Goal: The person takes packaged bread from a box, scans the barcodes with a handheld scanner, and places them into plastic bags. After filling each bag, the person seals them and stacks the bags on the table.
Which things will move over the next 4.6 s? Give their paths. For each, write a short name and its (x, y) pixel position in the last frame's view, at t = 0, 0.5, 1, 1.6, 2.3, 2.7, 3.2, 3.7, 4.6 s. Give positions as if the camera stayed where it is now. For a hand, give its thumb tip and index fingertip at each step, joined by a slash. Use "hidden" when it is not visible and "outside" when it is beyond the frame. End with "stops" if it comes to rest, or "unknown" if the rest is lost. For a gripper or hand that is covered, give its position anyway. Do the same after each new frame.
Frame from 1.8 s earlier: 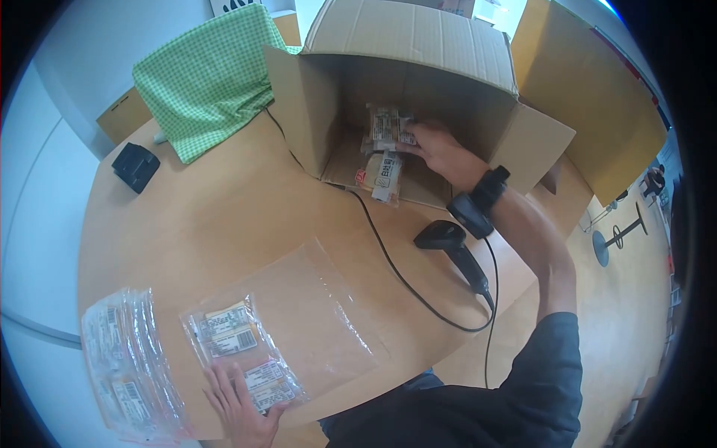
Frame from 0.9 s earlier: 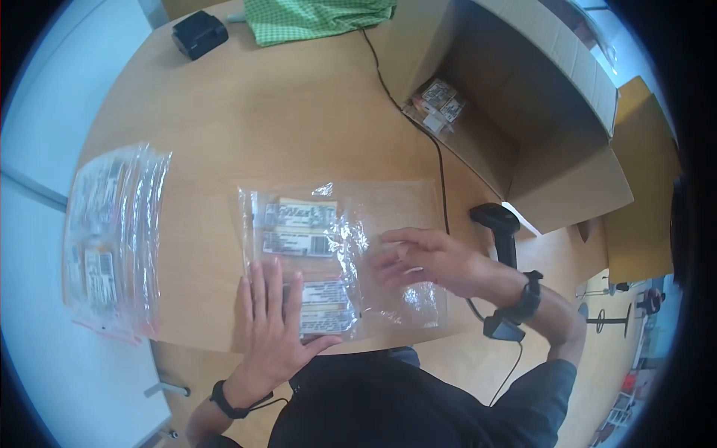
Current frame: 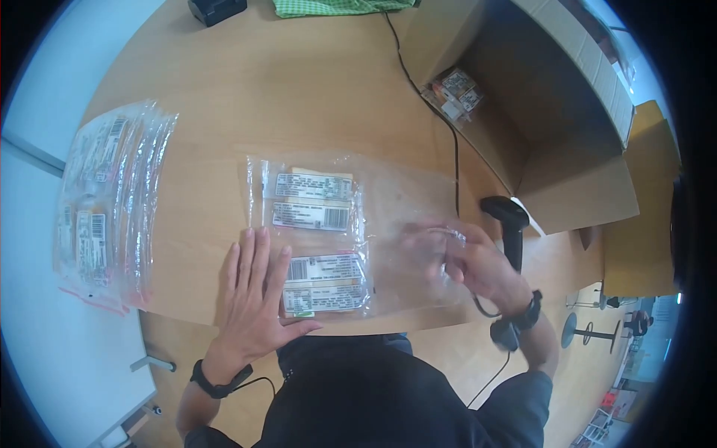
clear zip bag: (356, 235) (356, 236) (343, 229) (351, 247) (315, 95) (312, 71) (305, 76) stops
clear zip bag: (104, 207) (104, 207) (104, 207) (104, 207) (104, 207) (104, 207) (111, 207) (149, 227) (278, 227)
wrapped bread packet: (311, 200) (306, 206) (327, 236) (331, 268) (526, 137) (458, 93) stops
wrapped bread packet: (325, 283) (325, 283) (325, 283) (326, 290) (542, 146) (467, 97) hidden hidden hidden
pair of wrapped bread packets: hidden hidden hidden hidden hidden hidden hidden (162, 268) (414, 241)
wrapped bread packet: hidden hidden hidden hidden hidden hidden hidden (84, 176) (243, 205)
left hand: (319, 323)/(280, 244) (327, 325)/(290, 245) (318, 316)/(268, 245) (303, 310)/(255, 244) (208, 89)/(200, 71) (294, 120)/(284, 83) (100, 207)/(82, 204) (149, 210)/(129, 233) (315, 313)/(285, 238)
right hand: (448, 227)/(431, 211) (348, 199)/(351, 170) (373, 225)/(367, 199) (353, 272)/(343, 232) (538, 149)/(524, 142) (474, 102)/(473, 104) (498, 224)/(483, 194) (370, 343)/(346, 330) (415, 201)/(415, 200)

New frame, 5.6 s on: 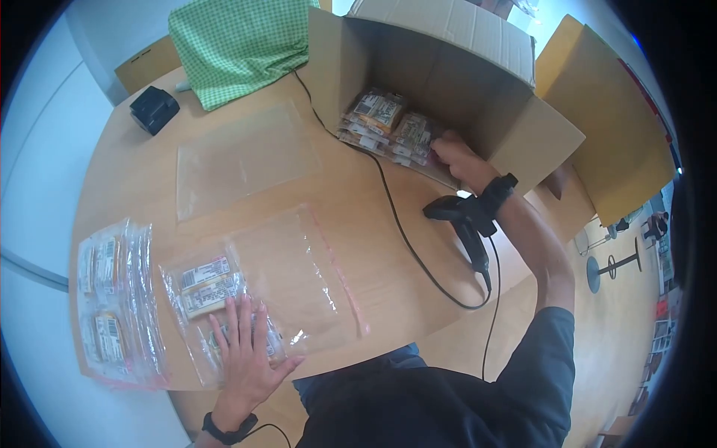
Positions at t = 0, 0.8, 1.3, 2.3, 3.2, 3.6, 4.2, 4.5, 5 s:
clear zip bag: (267, 293) (293, 284) (294, 270) (302, 260) (278, 184) (245, 155) (233, 160) stops
wrapped bread packet: (210, 287) (210, 287) (216, 293) (272, 310) (396, 191) (375, 105) (371, 110) stops
wrapped bread packet: (237, 339) (237, 339) (237, 339) (260, 326) (407, 190) (377, 105) hidden hidden hidden
right hand: (430, 140)/(428, 139) (331, 223)/(324, 203) (261, 250)/(262, 242) (301, 287)/(287, 267) (423, 186)/(411, 186) (394, 110)/(393, 112) (399, 225)/(384, 203) (366, 332)/(335, 316) (382, 348)/(360, 342)

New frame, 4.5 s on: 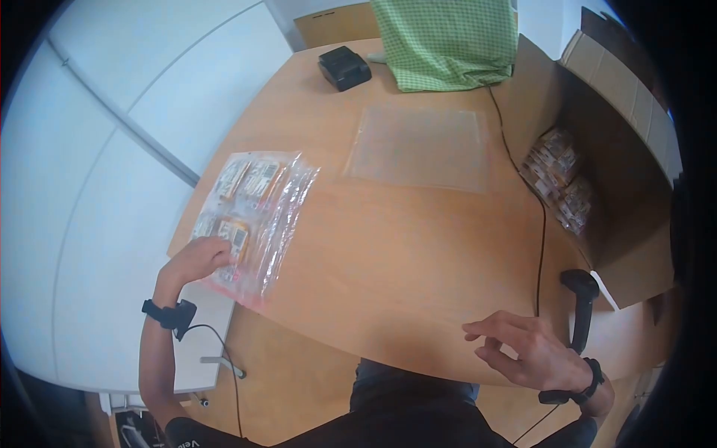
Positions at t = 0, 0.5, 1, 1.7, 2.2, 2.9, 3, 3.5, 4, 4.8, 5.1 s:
clear zip bag: (247, 224) (247, 224) (247, 224) (247, 224) (248, 220) (377, 257) (412, 267) (425, 271) (428, 275) stops
wrapped bread packet: (232, 242) (233, 247) (231, 252) (439, 300) (589, 200) (568, 205) (568, 205) (568, 205) (568, 205) hidden hidden
wrapped bread packet: hidden hidden hidden (209, 241) (214, 231) (399, 300) (449, 298) (469, 300) (471, 306) (582, 201) (582, 201)
wrapped bread packet: (261, 180) (261, 180) (261, 180) (261, 180) (258, 182) (335, 224) (365, 243) (387, 245) stops
wrapped bread packet: (231, 179) (231, 179) (231, 179) (231, 179) (233, 179) (337, 288) (376, 306) (390, 301) stops
left hand: (234, 261)/(220, 258) (245, 248)/(230, 246) (246, 250)/(227, 246) (438, 267)/(420, 271) (223, 284)/(216, 268) (431, 229)/(413, 238) (448, 256)/(432, 244) (389, 338)/(398, 275) (390, 331)/(383, 265) stops
right hand: (483, 354)/(471, 327) (480, 375)/(469, 360) (475, 372)/(464, 354) (458, 304)/(457, 275) (601, 221)/(618, 203) (477, 329)/(466, 307) (473, 321)/(465, 298) (482, 261)/(487, 254) (475, 298)/(471, 278) (516, 201)/(514, 183) (466, 171)/(468, 167)

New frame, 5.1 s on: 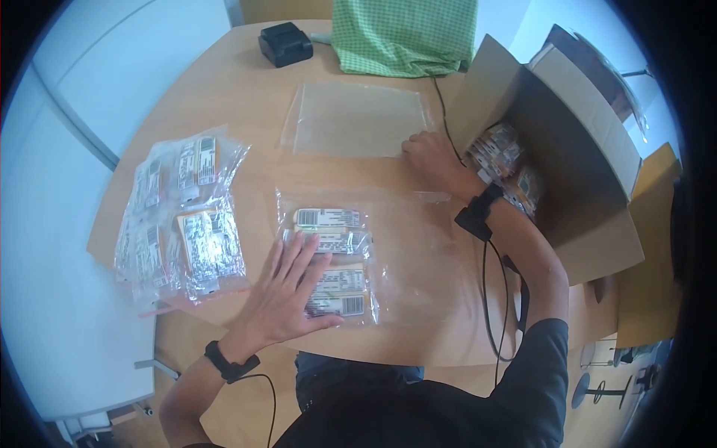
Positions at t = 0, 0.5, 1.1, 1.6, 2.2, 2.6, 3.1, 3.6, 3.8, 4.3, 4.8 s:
clear zip bag: (367, 258) (367, 258) (375, 251) (368, 259) (406, 277) (384, 214) (384, 237) (408, 235) (419, 225) (391, 193) (361, 128)
wrapped bread packet: (329, 231) (329, 231) (326, 229) (348, 282) (403, 284) (543, 162) (502, 145) stops
wrapped bread packet: (335, 290) (335, 290) (335, 290) (346, 300) (411, 296) (542, 168) (506, 154) hidden hidden hidden hidden
left hand: (337, 321)/(322, 253) (336, 322)/(325, 249) (339, 325)/(325, 246) (333, 334)/(337, 260) (304, 284)/(292, 246) (297, 277)/(296, 249) (302, 287)/(309, 264) (333, 218)/(319, 208) (334, 151)/(320, 150) (327, 134)/(319, 138) (294, 108)/(278, 99)
right hand: (408, 156)/(411, 152) (456, 227)/(440, 234) (352, 228)/(350, 213) (349, 275)/(345, 244) (429, 291)/(422, 263) (552, 166)/(544, 165) (488, 211)/(488, 195) (414, 346)/(391, 320) (423, 350)/(422, 322) (426, 342)/(428, 321) (429, 340)/(430, 319)

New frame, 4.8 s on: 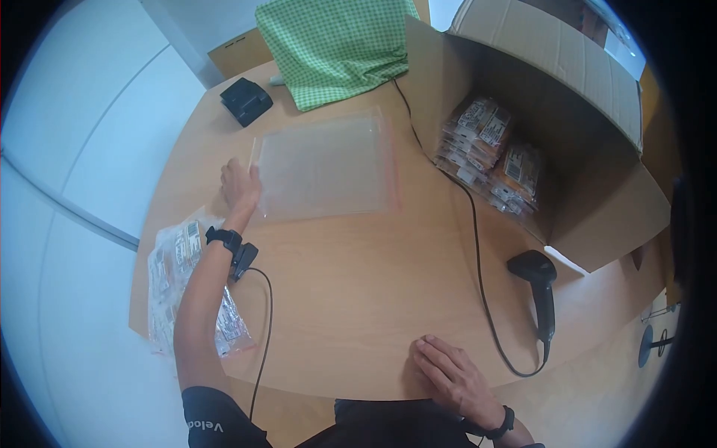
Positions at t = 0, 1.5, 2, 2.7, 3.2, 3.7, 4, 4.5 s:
clear zip bag: (193, 291) (189, 298) (194, 298) (205, 296) (222, 303) (303, 308) (310, 308) (316, 311)
wrapped bread packet: (188, 243) (191, 246) (191, 248) (198, 245) (228, 252) (337, 266) (347, 263) (345, 261)
wrapped bread packet: hidden (160, 276) (159, 273) (161, 280) (180, 284) (271, 266) (282, 258) (280, 263)
wrapped bread packet: hidden (215, 314) (216, 315) (241, 305) (271, 316) (332, 352) (329, 355) (340, 353)
wrapped bread packet: hidden hidden hidden (190, 338) (215, 347) (259, 337) (269, 335) (274, 339)
left hand: (258, 169)/(244, 164) (222, 325)/(203, 285) (209, 314)/(188, 288) (274, 334)/(244, 292) (307, 350)/(277, 303) (340, 398)/(351, 350) (296, 338)/(278, 288) (340, 371)/(318, 323)

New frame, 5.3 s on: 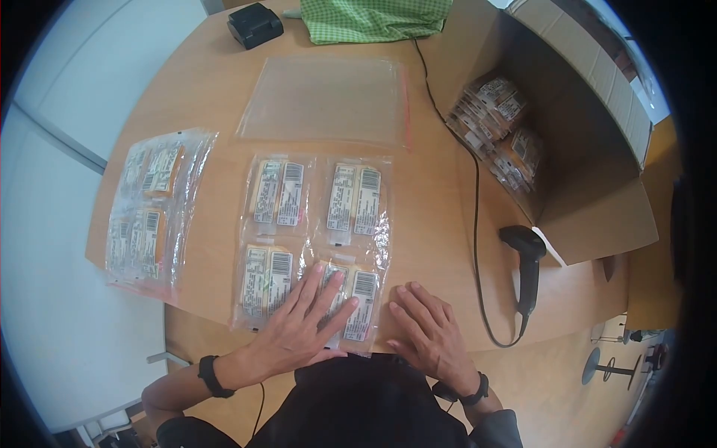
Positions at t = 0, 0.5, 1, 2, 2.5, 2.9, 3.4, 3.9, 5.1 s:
clear zip bag: (314, 249) (313, 245) (317, 248) (314, 249) (313, 256) (316, 257) (330, 251) (336, 251) (350, 257)
wrapped bread packet: (354, 198) (355, 201) (355, 201) (355, 201) (355, 201) (355, 201) (358, 198) (360, 192) (371, 198)
wrapped bread packet: (278, 193) (279, 198) (279, 198) (279, 198) (279, 198) (279, 198) (285, 219) (292, 221) (294, 225)
wrapped bread packet: (347, 300) (346, 299) (346, 299) (346, 299) (346, 299) (346, 299) (378, 281) hidden (396, 373)
wrapped bread packet: (266, 280) (267, 284) (267, 284) (267, 284) (267, 284) (267, 284) (307, 294) (341, 278) (401, 379)
left hand: (342, 357)/(354, 300) (350, 351)/(355, 296) (353, 366)/(351, 315) (329, 365)/(328, 306) (313, 353)/(324, 316) (304, 351)/(309, 331) (343, 327)/(345, 318) (333, 345)/(331, 299) (328, 369)/(300, 298)
right hand: (392, 342)/(394, 304) (386, 351)/(389, 305) (371, 361)/(378, 306) (361, 358)/(355, 320) (359, 268)/(345, 241) (376, 352)/(357, 328) (374, 358)/(368, 333) (364, 313)/(400, 256) (410, 379)/(407, 328)

